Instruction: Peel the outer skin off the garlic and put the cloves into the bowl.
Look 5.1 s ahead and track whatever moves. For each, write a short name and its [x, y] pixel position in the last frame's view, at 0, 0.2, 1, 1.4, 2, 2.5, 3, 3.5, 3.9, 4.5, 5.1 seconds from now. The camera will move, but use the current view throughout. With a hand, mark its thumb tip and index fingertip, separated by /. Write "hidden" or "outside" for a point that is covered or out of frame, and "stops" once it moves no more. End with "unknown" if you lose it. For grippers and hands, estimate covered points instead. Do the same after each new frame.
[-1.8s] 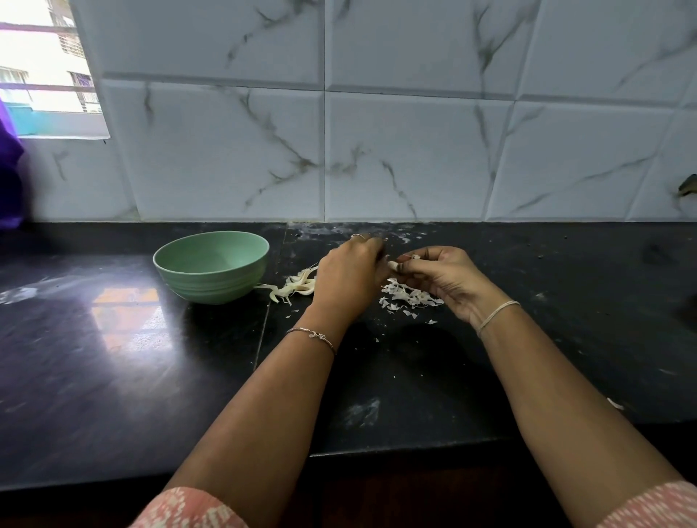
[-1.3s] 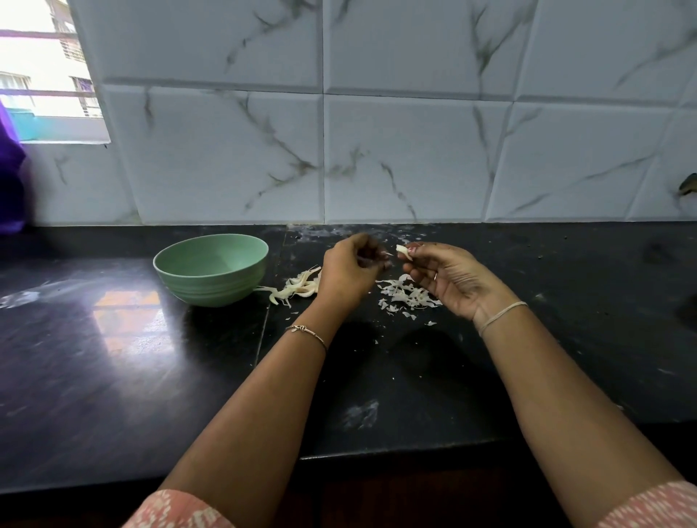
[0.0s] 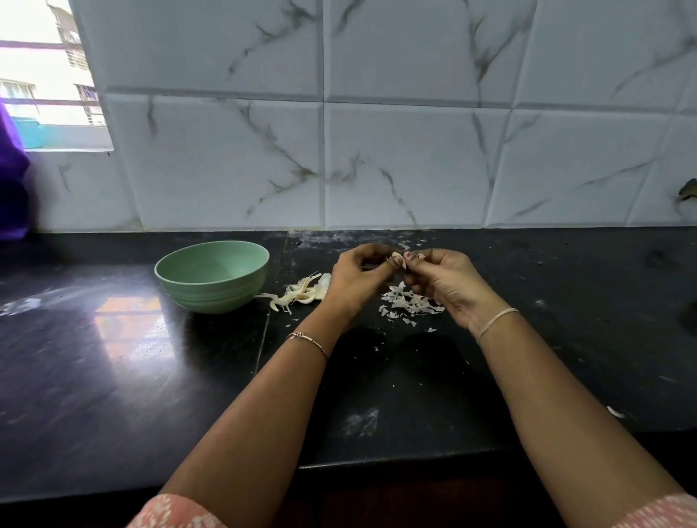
small pale garlic clove: [399, 259] [385, 256] [389, 268] [320, 231] hidden hidden hidden hidden hidden hidden hidden
left hand: [398, 260]/[397, 255] [388, 259]/[385, 255] [385, 273]/[390, 276] [313, 234]/[317, 244] [238, 248]/[236, 244] [303, 293]/[319, 282] [310, 287]/[311, 286] [328, 281]/[320, 279] [342, 271]/[339, 270] [330, 260]/[331, 271] [340, 259]/[339, 268]
right hand: [405, 256]/[402, 260] [399, 263]/[402, 258] [400, 263]/[398, 261] [397, 266]/[390, 247] [332, 286]/[337, 286] [329, 310]/[332, 297] [351, 278]/[352, 289] [351, 283]/[347, 284] [347, 272]/[343, 269] [351, 263]/[355, 261] [350, 269]/[352, 265]

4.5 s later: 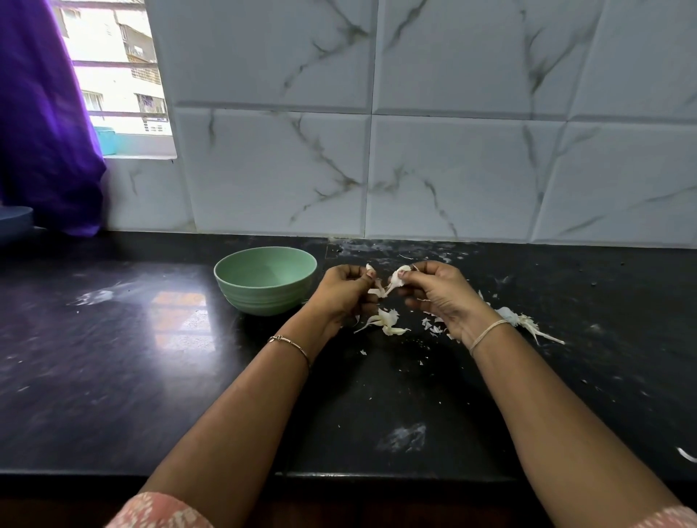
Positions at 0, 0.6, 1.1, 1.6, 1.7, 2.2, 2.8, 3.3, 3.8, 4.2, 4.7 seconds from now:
garlic piece with loose papery skin: [399, 277] [395, 279] [384, 283] [374, 272] [372, 272] [385, 272] hidden hidden hidden hidden hidden
garlic cluster with thin stem: [382, 320] [382, 320] [382, 320] [382, 320] [382, 320] [382, 320] [388, 318] [380, 313] [381, 293] [386, 292] [374, 298]
left hand: [376, 271]/[376, 281] [386, 271]/[383, 279] [388, 284]/[385, 288] [377, 269]/[379, 278] [376, 267]/[376, 276] [382, 276]/[383, 279] [383, 320]/[379, 311] [363, 305]/[366, 300] [373, 293]/[371, 297] [378, 293]/[377, 292] [370, 278]/[363, 278]
right hand: [397, 275]/[401, 274] [396, 281]/[397, 277] [388, 288]/[392, 281] [391, 292]/[393, 291] [396, 293]/[393, 288] [396, 273]/[389, 264] [404, 301]/[400, 296] [408, 308]/[399, 304] [385, 285]/[380, 283] [380, 287]/[385, 286] [379, 294]/[387, 289]

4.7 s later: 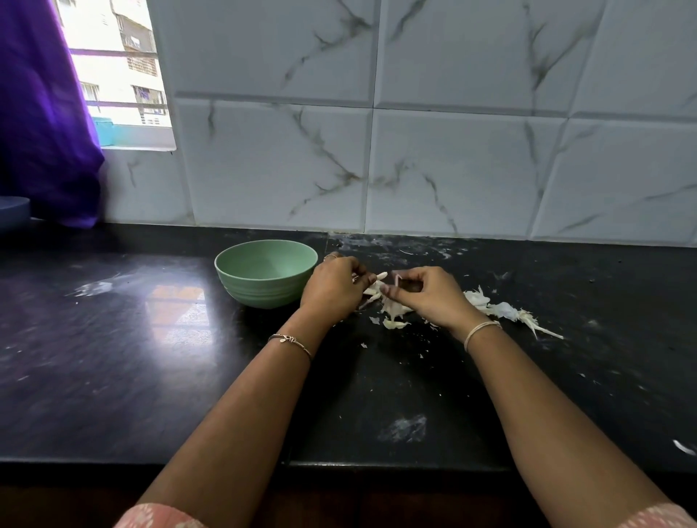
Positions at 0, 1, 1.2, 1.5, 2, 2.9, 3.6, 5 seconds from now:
small white garlic clove: hidden [386, 264] [392, 262] [410, 256] hidden hidden hidden [422, 269]
left hand: [371, 272]/[363, 272] [388, 276]/[391, 278] [392, 278]/[394, 282] [376, 280]/[361, 277] [380, 290]/[362, 294] [355, 304]/[382, 294] [371, 297]/[381, 290] [375, 295]/[378, 288]
right hand: [380, 288]/[387, 283] [385, 262]/[385, 266] [386, 267]/[389, 262] [411, 263]/[405, 254] [424, 317]/[417, 317] [417, 317]/[402, 321] [413, 299]/[405, 296] [425, 272]/[431, 262]

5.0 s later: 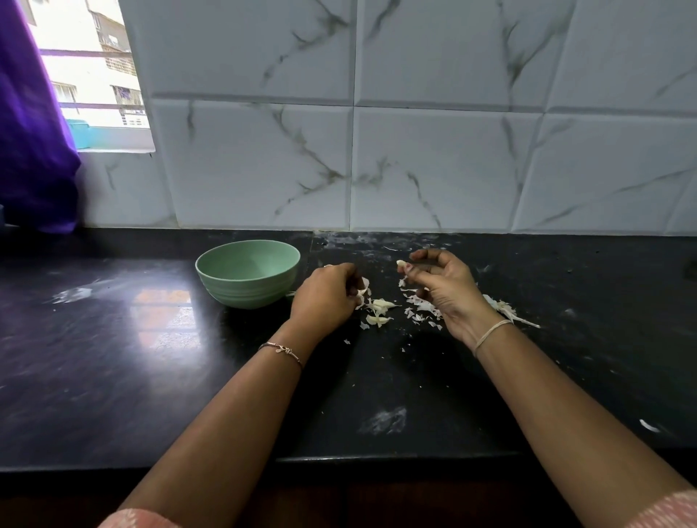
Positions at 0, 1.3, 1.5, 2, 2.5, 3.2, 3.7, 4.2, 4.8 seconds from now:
small white garlic clove: [402, 265] [394, 281] [394, 276] [397, 272] [400, 271] [388, 267] [407, 268] [407, 272] [403, 285]
left hand: [358, 292]/[360, 285] [397, 289]/[390, 277] [393, 279]/[389, 273] [393, 277]/[398, 266] [397, 277]/[399, 269] [389, 268]/[387, 263] [407, 269]/[403, 267] [401, 270]/[403, 271] [400, 281]/[400, 285]
right hand: [405, 268]/[411, 258] [396, 284]/[401, 276] [399, 280]/[396, 278] [400, 273]/[398, 272] [403, 273]/[403, 275] [421, 283]/[430, 279] [413, 272]/[408, 268] [409, 277]/[410, 275] [409, 290]/[405, 287]

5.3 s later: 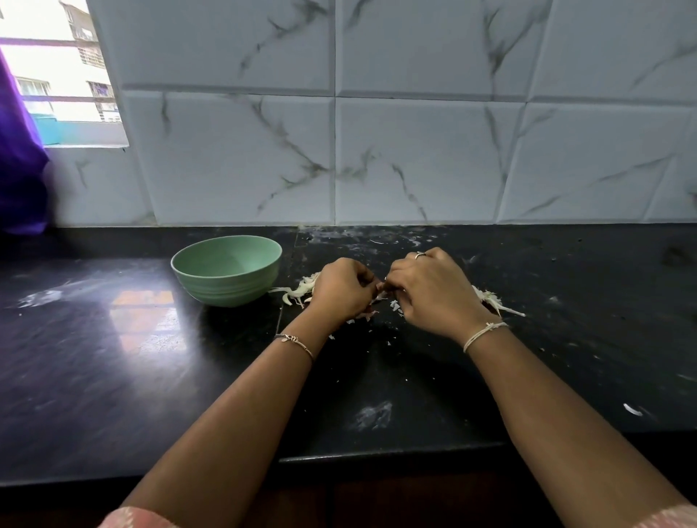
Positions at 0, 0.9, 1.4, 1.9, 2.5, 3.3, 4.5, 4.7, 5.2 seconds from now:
small white garlic clove: [389, 277] [392, 275] [397, 275] [396, 268] [392, 262] [417, 241] [426, 242] [420, 243] [425, 238]
left hand: [382, 281]/[378, 285] [392, 279]/[389, 271] [394, 277]/[391, 272] [390, 268]/[390, 264] [380, 257]/[380, 264] [399, 259]/[394, 290] [412, 276]/[406, 259] [425, 257]/[424, 260] [413, 270]/[407, 262]
right hand: [398, 292]/[391, 293] [434, 272]/[422, 266] [404, 266]/[405, 262] [395, 272]/[398, 264] [396, 269]/[398, 261] [422, 243]/[422, 241] [431, 243]/[435, 239] [424, 246]/[426, 241] [428, 241]/[429, 238]

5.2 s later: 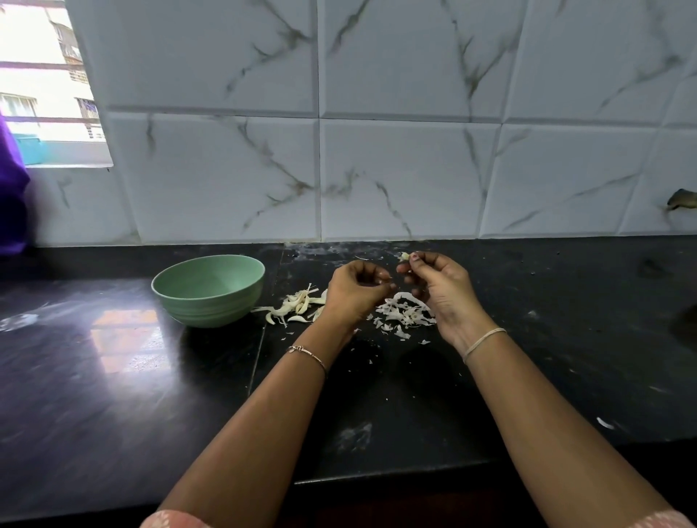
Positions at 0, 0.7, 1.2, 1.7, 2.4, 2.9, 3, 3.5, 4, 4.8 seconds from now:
small white garlic clove: [405, 256] [399, 267] [405, 262] [380, 260] [237, 266] hidden hidden hidden hidden hidden
left hand: [395, 287]/[388, 280] [404, 281]/[395, 270] [390, 282]/[385, 276] [362, 297]/[355, 291] [294, 306]/[300, 295] [288, 278]/[295, 273] [296, 274]/[304, 269] [356, 269]/[357, 269] [363, 272]/[357, 275] [298, 288]/[311, 277]
right hand: [408, 259]/[408, 256] [403, 266]/[402, 272] [408, 263]/[407, 265] [383, 270]/[389, 260] [235, 264]/[228, 268] [307, 253]/[299, 260] [313, 264]/[309, 271] [363, 275]/[364, 272] [370, 272]/[367, 271] [390, 286]/[402, 290]

